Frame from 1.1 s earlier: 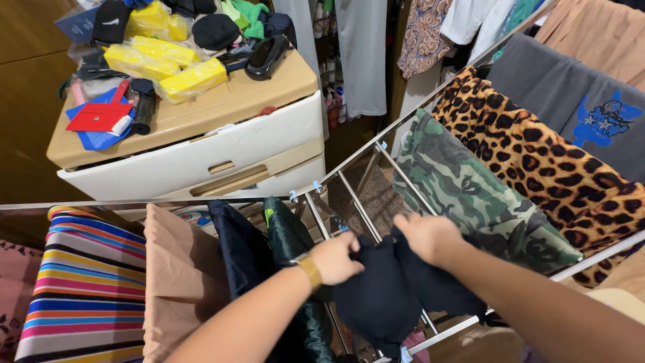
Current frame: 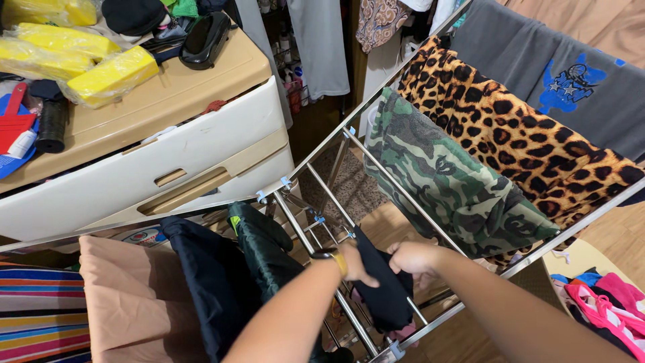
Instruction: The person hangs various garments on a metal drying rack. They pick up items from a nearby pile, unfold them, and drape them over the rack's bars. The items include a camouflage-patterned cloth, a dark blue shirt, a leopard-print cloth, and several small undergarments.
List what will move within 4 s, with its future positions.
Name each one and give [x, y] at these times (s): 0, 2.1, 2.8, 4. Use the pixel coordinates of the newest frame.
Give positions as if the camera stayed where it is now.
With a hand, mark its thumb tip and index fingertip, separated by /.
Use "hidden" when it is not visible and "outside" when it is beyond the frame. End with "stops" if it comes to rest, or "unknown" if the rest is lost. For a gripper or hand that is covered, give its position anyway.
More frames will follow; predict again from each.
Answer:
pale pink bra: hidden [535, 302] outside outside
dark mauve bra: hidden [527, 328] outside hidden
left hand: [374, 283]/[355, 248] outside [606, 332]/[595, 330] outside
right hand: [395, 272]/[388, 254] [545, 340]/[536, 341] outside outside

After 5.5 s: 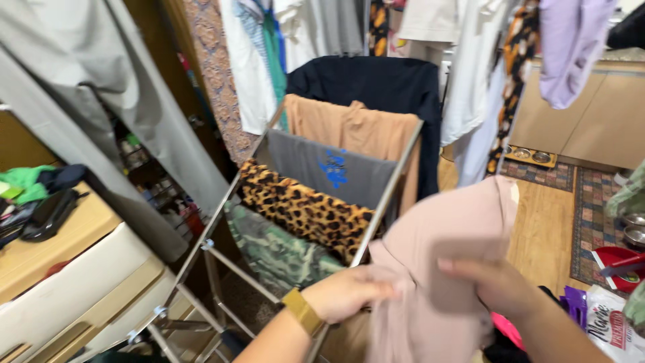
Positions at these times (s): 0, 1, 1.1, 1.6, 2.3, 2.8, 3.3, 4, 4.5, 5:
pale pink bra: [443, 272] [423, 354] [443, 356] outside outside outside outside outside outside outside
dark mauve bra: [482, 338] outside outside outside outside outside outside outside outside outside
left hand: [388, 271]/[406, 274] [455, 318]/[461, 303] [478, 327]/[480, 308] [586, 302]/[576, 312] outside outside outside [583, 362]/outside outside outside
right hand: [447, 258]/[432, 247] [475, 305]/[463, 282] [506, 307]/[485, 287] outside outside outside outside outside outside outside

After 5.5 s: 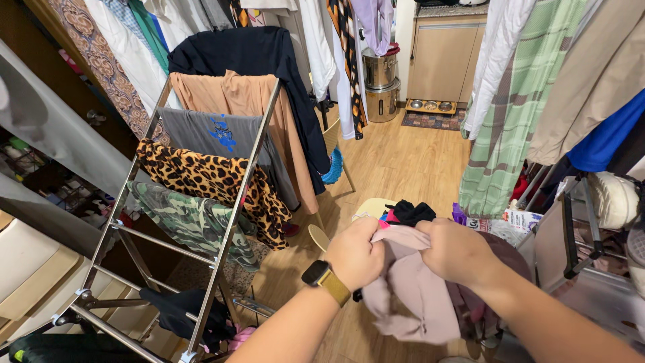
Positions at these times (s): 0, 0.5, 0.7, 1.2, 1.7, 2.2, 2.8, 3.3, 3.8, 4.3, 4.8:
pale pink bra: [408, 282] [378, 255] [394, 275] [396, 274] [370, 296] [344, 281] [313, 297] [307, 295] [307, 295] [316, 283] [294, 284]
dark mauve bra: [486, 292] [459, 311] [467, 325] [484, 286] [422, 307] [376, 338] [344, 354] [327, 362] [319, 361] [346, 346] [333, 346]
left hand: [377, 244]/[378, 236] [339, 215]/[343, 201] [335, 223]/[335, 216] [348, 251]/[348, 231] [346, 241]/[353, 242] [311, 239]/[327, 242] [307, 262]/[317, 269] [278, 244]/[278, 257] [295, 217]/[295, 231] [279, 232]/[309, 243] [282, 231]/[294, 225]
right hand: [428, 251]/[421, 238] [414, 240]/[407, 237] [406, 253]/[400, 258] [419, 259]/[404, 238] [394, 270]/[375, 258] [364, 269]/[353, 261] [323, 284]/[317, 274] [345, 269]/[325, 266] [325, 264]/[308, 267] [349, 252]/[331, 242] [330, 269]/[323, 258]

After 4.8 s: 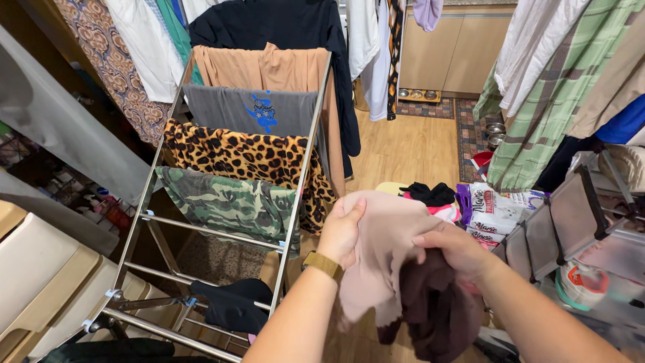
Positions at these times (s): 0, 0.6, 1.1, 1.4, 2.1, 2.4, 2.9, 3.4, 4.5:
pale pink bra: [381, 252] [389, 246] [403, 231] [398, 225] [396, 259] [395, 247] [391, 236] [378, 205] [237, 246]
dark mauve bra: [438, 305] [444, 296] [440, 293] [449, 309] [456, 298] [471, 283] [470, 274] [462, 211] [363, 215]
left hand: [364, 200]/[370, 195] [380, 211]/[389, 199] [379, 210]/[390, 192] [346, 193]/[348, 180] [345, 197]/[355, 197] [367, 215]/[364, 237] [357, 186]/[359, 194] [346, 145]/[330, 132] [143, 302]/[163, 271]
right hand: [425, 232]/[406, 225] [428, 208]/[419, 210] [450, 197]/[416, 203] [444, 207]/[426, 208] [457, 211]/[429, 205] [449, 212]/[414, 211] [427, 205]/[423, 203] [391, 155]/[385, 160] [268, 144]/[260, 160]

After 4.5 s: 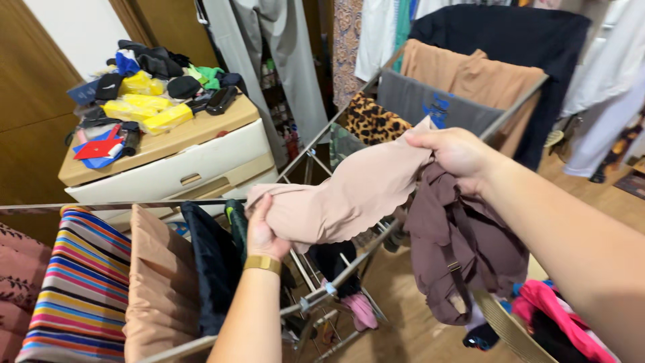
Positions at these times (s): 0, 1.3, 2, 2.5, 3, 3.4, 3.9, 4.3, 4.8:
pale pink bra: [341, 200] [292, 157] [290, 162] [276, 140] [259, 98] [269, 141] [277, 169] [285, 196] [300, 192]
dark mauve bra: [462, 247] [340, 194] [338, 202] [333, 197] [312, 210] [334, 193] [321, 207] [332, 233] [329, 222]
left hand: [270, 195]/[290, 186] [279, 164]/[293, 189] [264, 146]/[275, 144] [263, 134]/[276, 130] [248, 78]/[237, 64] [209, 115]/[219, 114] [263, 199]/[272, 201] [293, 216]/[292, 225] [300, 194]/[295, 210]
right hand: [412, 134]/[397, 145] [314, 132]/[306, 139] [312, 154]/[304, 165] [307, 133]/[306, 144] [295, 166]/[309, 156] [333, 146]/[336, 142] [330, 178]/[328, 179] [345, 217]/[345, 216] [312, 194]/[313, 195]

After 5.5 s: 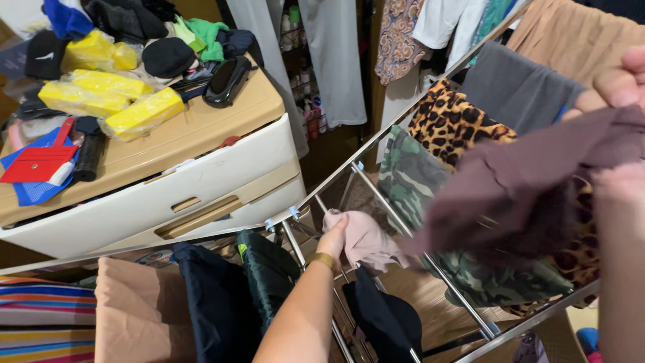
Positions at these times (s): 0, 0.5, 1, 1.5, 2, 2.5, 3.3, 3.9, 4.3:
pale pink bra: [367, 240] [349, 232] [346, 229] [321, 228] stops
dark mauve bra: [524, 192] [504, 261] [466, 253] [443, 252] [481, 242] [379, 225] [405, 248] [422, 256] [399, 241]
left hand: [347, 217]/[345, 224] [328, 201]/[331, 212] [322, 188]/[318, 200] [417, 240]/[419, 197] [391, 193]/[404, 176] [371, 167]/[377, 148] [349, 156]/[385, 164] [376, 247]/[395, 211] [309, 143]/[329, 154]
right hand: outside/[628, 95] [376, 257]/[376, 249] [360, 265]/[364, 266] [509, 116]/[468, 133] outside/[557, 112] [428, 198]/[407, 203] [400, 235]/[382, 203] [449, 151]/[415, 161] [449, 261]/[421, 257]

